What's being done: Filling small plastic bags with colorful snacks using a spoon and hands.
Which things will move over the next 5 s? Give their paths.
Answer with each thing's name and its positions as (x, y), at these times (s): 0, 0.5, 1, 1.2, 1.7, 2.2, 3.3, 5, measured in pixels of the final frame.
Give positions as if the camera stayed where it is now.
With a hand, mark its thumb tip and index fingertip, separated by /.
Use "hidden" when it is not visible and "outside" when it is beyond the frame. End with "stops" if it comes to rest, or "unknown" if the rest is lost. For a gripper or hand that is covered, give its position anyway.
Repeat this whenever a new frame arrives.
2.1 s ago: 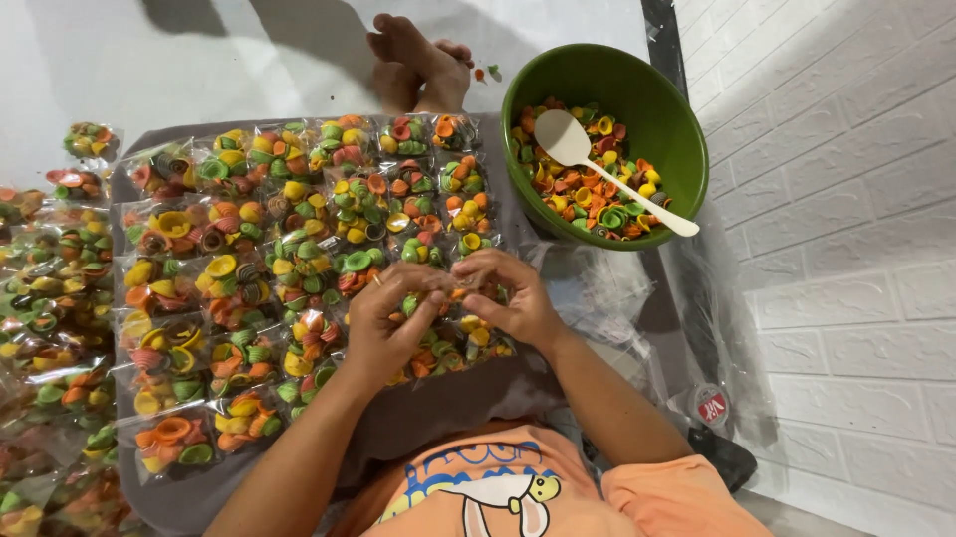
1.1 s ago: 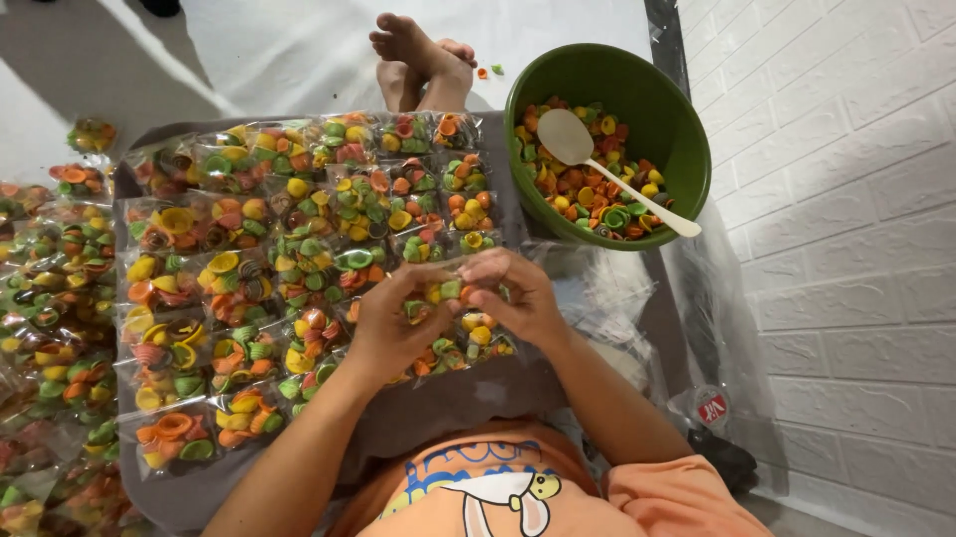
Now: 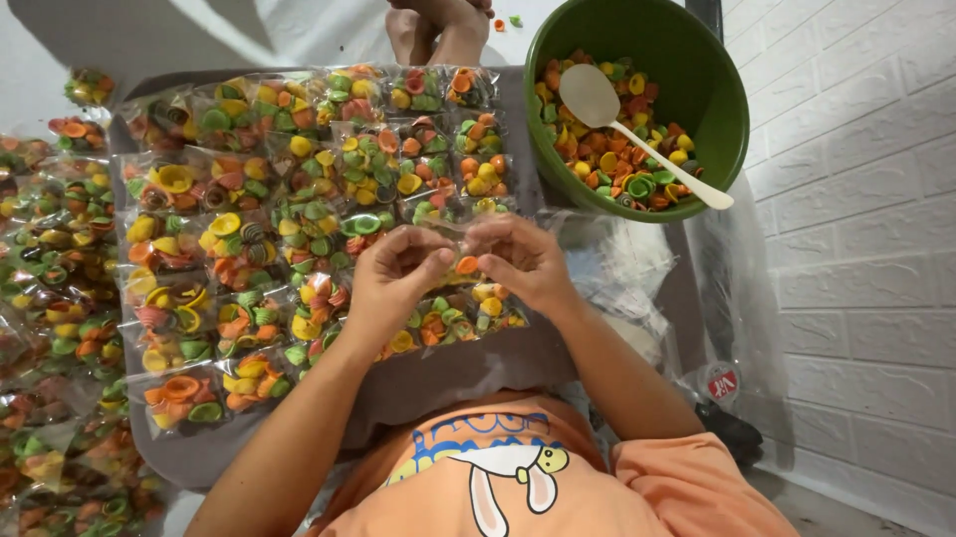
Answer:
small clear plastic snack bag: (457, 263) (457, 257) (466, 266) (476, 280) (466, 266) (459, 251) (272, 265) hidden
left hand: (450, 257)/(444, 246) (434, 245)/(433, 235) (441, 256)/(443, 242) (446, 270)/(463, 253) (470, 288)/(460, 254) (479, 274)/(454, 239) (282, 287)/(238, 259) (638, 438)/(662, 433)
right hand: (474, 258)/(468, 232) (487, 244)/(480, 232) (498, 253)/(498, 240) (527, 273)/(507, 268) (525, 257)/(497, 260) (496, 266)/(483, 248) (517, 261)/(514, 202) (662, 264)/(666, 238)

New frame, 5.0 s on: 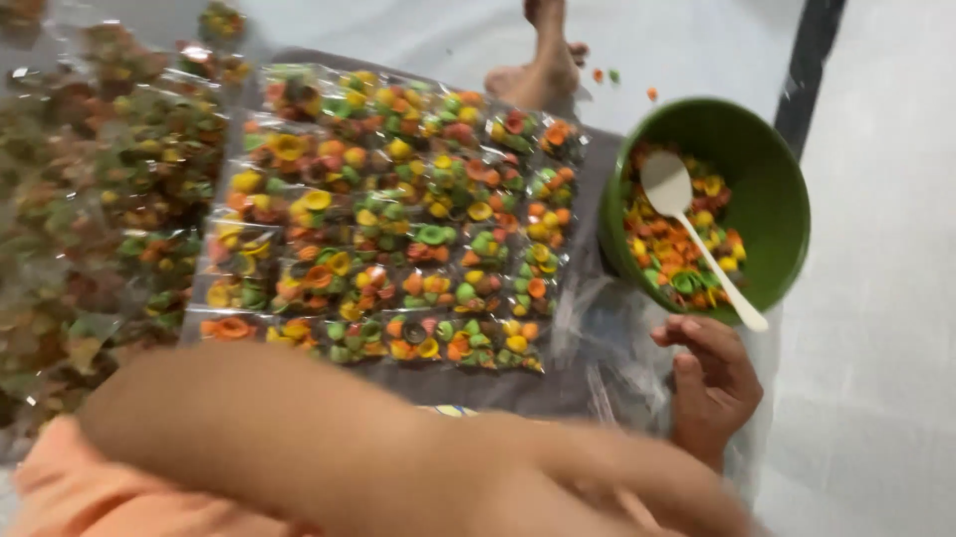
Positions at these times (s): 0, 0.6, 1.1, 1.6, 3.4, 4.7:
small clear plastic snack bag: hidden hidden (625, 347) (508, 315) (546, 337) (521, 275)
left hand: outside (473, 354)/(510, 332) (477, 347)/(522, 332) (495, 313)/(507, 309) (335, 437)/(371, 431) (516, 286)/(492, 283)
right hand: (678, 351)/(689, 328) (603, 334)/(617, 308) (618, 315)/(619, 310) (503, 374)/(504, 353) (568, 335)/(567, 327) (549, 316)/(561, 276)

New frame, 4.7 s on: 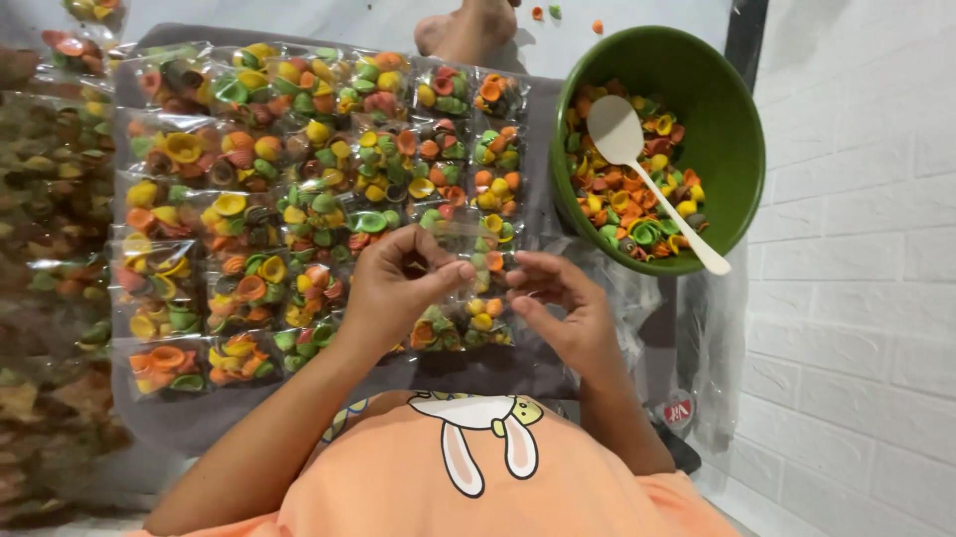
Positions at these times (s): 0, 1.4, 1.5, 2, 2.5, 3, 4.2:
small clear plastic snack bag: (478, 261) (486, 286) (482, 285) (485, 293) (492, 297) (476, 267) (482, 245)
white plastic spoon: (644, 175) (644, 175) (644, 175) (644, 175) (644, 175) (653, 158) (666, 177)
left hand: (474, 273)/(448, 273) (457, 293)/(457, 288) (457, 293)/(458, 285) (469, 303)/(473, 258) (479, 300)/(492, 275) (437, 256)/(486, 274) (453, 233)/(497, 258)
right hand: (512, 300)/(520, 256) (477, 326)/(478, 294) (480, 323)/(479, 298) (502, 318)/(481, 304) (492, 334)/(479, 300) (646, 245)/(647, 216) (706, 193)/(698, 179)

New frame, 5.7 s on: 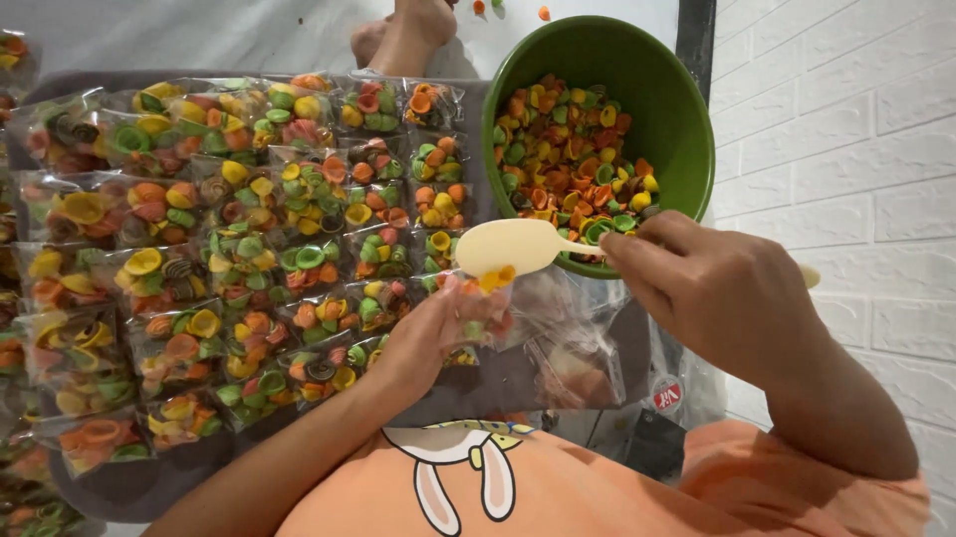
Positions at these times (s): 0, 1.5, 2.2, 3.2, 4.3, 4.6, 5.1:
small clear plastic snack bag: (478, 303) (428, 251) (474, 289) (474, 287) (446, 278) (448, 266) (515, 182)
white plastic spoon: (575, 248) (620, 202) (647, 205) (586, 236) (654, 186) (654, 191) (664, 192)
left hand: (447, 282)/(496, 298) (436, 297)/(445, 239) (466, 327)/(486, 283) (470, 334)/(479, 270) (455, 302)/(461, 265) (459, 284)/(472, 255) (511, 210)/(504, 186)
right hand: (632, 258)/(620, 240) (656, 219)/(649, 203) (688, 222)/(682, 206) (647, 251)/(639, 236) (693, 205)/(688, 194) (690, 209)/(686, 198) (697, 213)/(696, 198)

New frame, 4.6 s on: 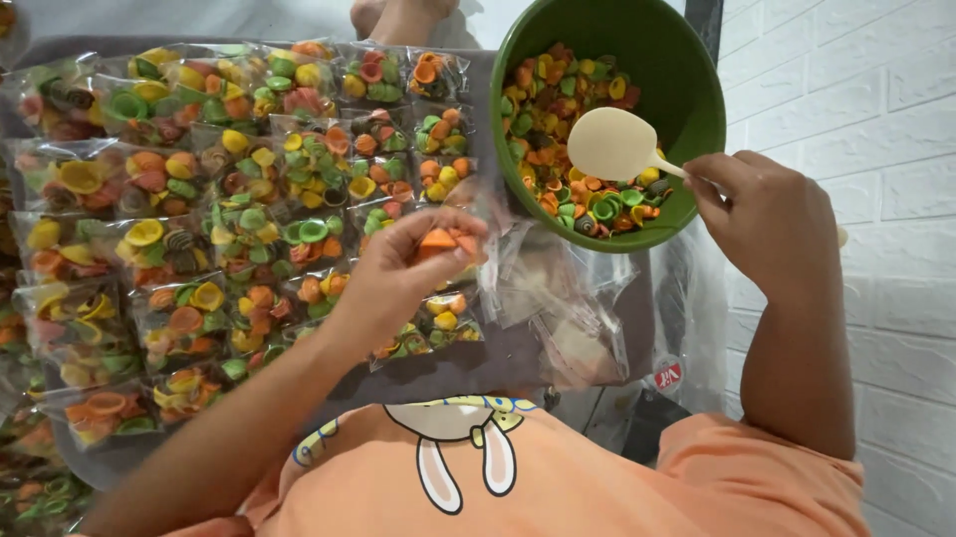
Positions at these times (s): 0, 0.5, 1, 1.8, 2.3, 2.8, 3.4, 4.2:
small clear plastic snack bag: (453, 239) (524, 152) (542, 134) (538, 137) (534, 138) (454, 228) (434, 285) (450, 295)
white plastic spoon: (665, 164) (673, 166) (674, 167) (671, 165) (668, 167) (629, 156) (586, 152) (586, 152)
left hand: (464, 257)/(478, 228) (518, 181)/(511, 156) (541, 153)/(531, 136) (538, 156)/(532, 133) (528, 157)/(526, 142) (450, 216)/(459, 190) (441, 275)/(441, 275) (465, 299)/(467, 287)
right hand: (701, 184)/(697, 173) (708, 188)/(707, 174) (709, 189)/(708, 176) (706, 187)/(705, 174) (701, 187)/(700, 175) (655, 173)/(664, 163) (474, 322)/(470, 239) (467, 311)/(471, 273)

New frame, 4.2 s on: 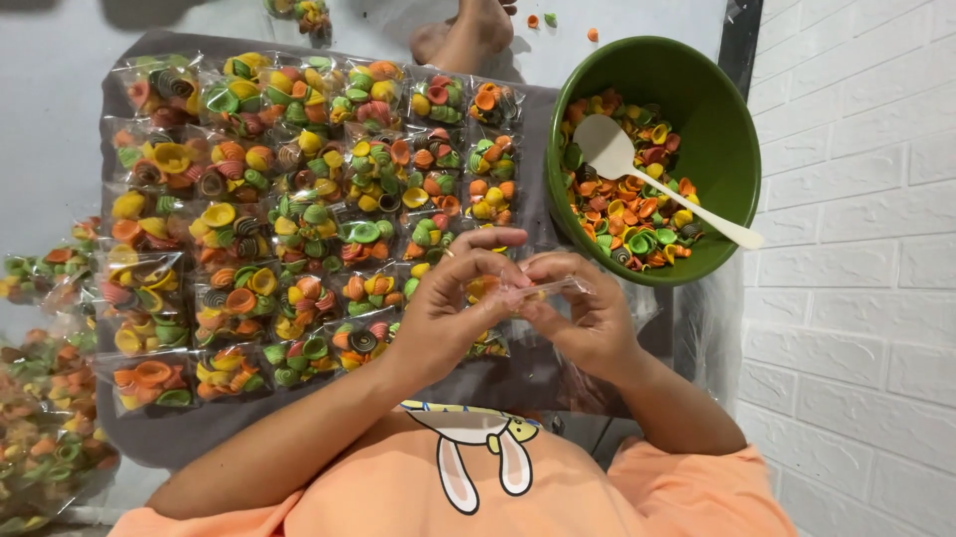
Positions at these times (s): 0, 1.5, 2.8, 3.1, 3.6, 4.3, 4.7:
small clear plastic snack bag: (508, 291) (508, 287) (489, 260) (495, 253) (494, 258) (497, 261) (497, 268)
left hand: (526, 294)/(528, 284) (506, 299)/(507, 273) (490, 270)/(488, 256) (492, 260)/(495, 226) (492, 258)/(498, 233) (473, 255)/(478, 235) (467, 259)/(486, 239)
right hand: (519, 309)/(526, 274) (534, 285)/(521, 271) (509, 270)/(507, 255) (523, 255)/(520, 242) (521, 255)/(518, 245) (531, 257)/(527, 241) (537, 259)/(535, 235)

